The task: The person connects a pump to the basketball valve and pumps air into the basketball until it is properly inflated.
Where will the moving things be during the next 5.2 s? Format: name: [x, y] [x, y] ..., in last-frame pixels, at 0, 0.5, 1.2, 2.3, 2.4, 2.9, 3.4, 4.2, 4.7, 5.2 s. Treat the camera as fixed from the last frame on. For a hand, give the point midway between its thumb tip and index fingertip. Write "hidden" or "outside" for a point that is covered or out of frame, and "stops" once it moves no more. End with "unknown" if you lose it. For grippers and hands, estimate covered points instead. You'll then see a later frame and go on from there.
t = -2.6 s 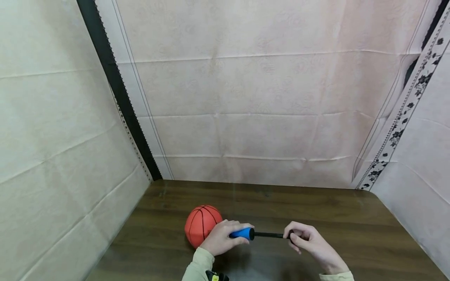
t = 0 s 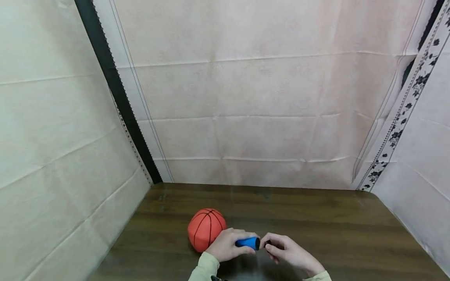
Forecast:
right hand: [262, 247] [269, 250] [281, 243] [260, 251] [262, 251] [286, 243] [276, 239] [260, 248] [282, 249] [281, 242]

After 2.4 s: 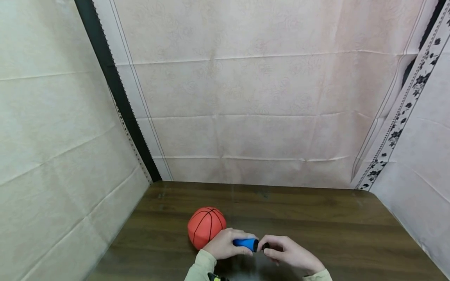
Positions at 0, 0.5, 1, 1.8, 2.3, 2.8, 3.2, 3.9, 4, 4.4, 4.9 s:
blue and black hand pump: [247, 244] [240, 236] [243, 238] [247, 244] stops
left hand: [253, 245] [246, 238] [249, 239] [253, 245] [249, 242] [250, 239] [252, 244] [250, 243] [249, 242] [251, 242] [253, 244]
right hand: [261, 250] [284, 242] [274, 238] [259, 247] [281, 248] [280, 241] [257, 246] [271, 252] [275, 252] [273, 247] [257, 248]

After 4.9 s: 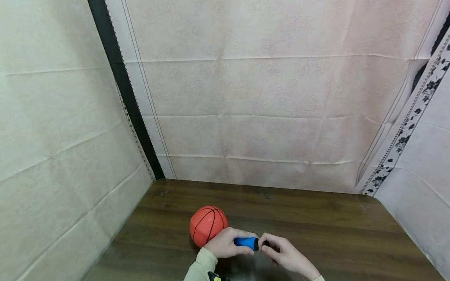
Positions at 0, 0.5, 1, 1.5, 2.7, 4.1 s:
blue and black hand pump: [247, 243] [247, 242] [241, 235] [243, 237] [246, 240] [242, 238]
left hand: [255, 245] [255, 244] [248, 237] [250, 237] [253, 242] [249, 240]
right hand: [259, 249] [259, 251] [285, 243] [278, 240] [264, 246] [266, 245]

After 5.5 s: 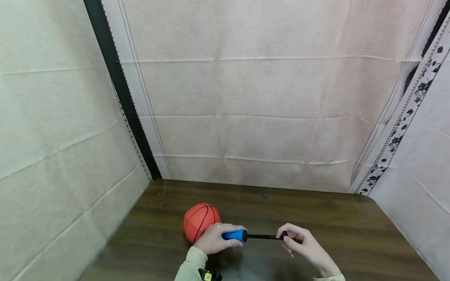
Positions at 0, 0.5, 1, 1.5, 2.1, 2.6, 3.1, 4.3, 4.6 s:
blue and black hand pump: [236, 235] [237, 234] [242, 239] [238, 235] [245, 239] stops
left hand: [243, 235] [244, 234] [249, 240] [244, 236] [252, 241] stops
right hand: [279, 239] [274, 235] [254, 243] [280, 244] [264, 243] [259, 249] [281, 248] [261, 245] [258, 250]

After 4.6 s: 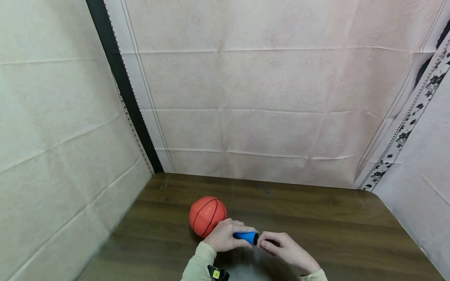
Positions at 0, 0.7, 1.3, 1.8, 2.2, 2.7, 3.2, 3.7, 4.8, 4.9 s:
blue and black hand pump: [247, 237] [240, 230] [244, 234] [239, 228] [241, 230] [245, 234] [242, 231] [238, 229] [247, 237] [247, 237]
left hand: [254, 239] [246, 231] [252, 236] [245, 230] [247, 230] [253, 236] [248, 233] [244, 229] [254, 240] [253, 239]
right hand: [259, 246] [280, 239] [256, 239] [275, 235] [278, 236] [257, 239] [273, 240] [282, 238] [260, 246] [262, 247]

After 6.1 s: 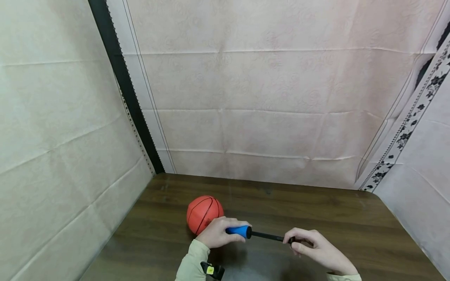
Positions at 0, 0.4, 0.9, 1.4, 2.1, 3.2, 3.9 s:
blue and black hand pump: [240, 231] [242, 231] [248, 234] [250, 233] [245, 232] [248, 235] [243, 232]
left hand: [247, 233] [248, 233] [256, 237] [257, 235] [252, 234] [256, 237] [250, 233]
right hand: [287, 243] [284, 242] [260, 239] [260, 240] [279, 247] [260, 239] [289, 246]

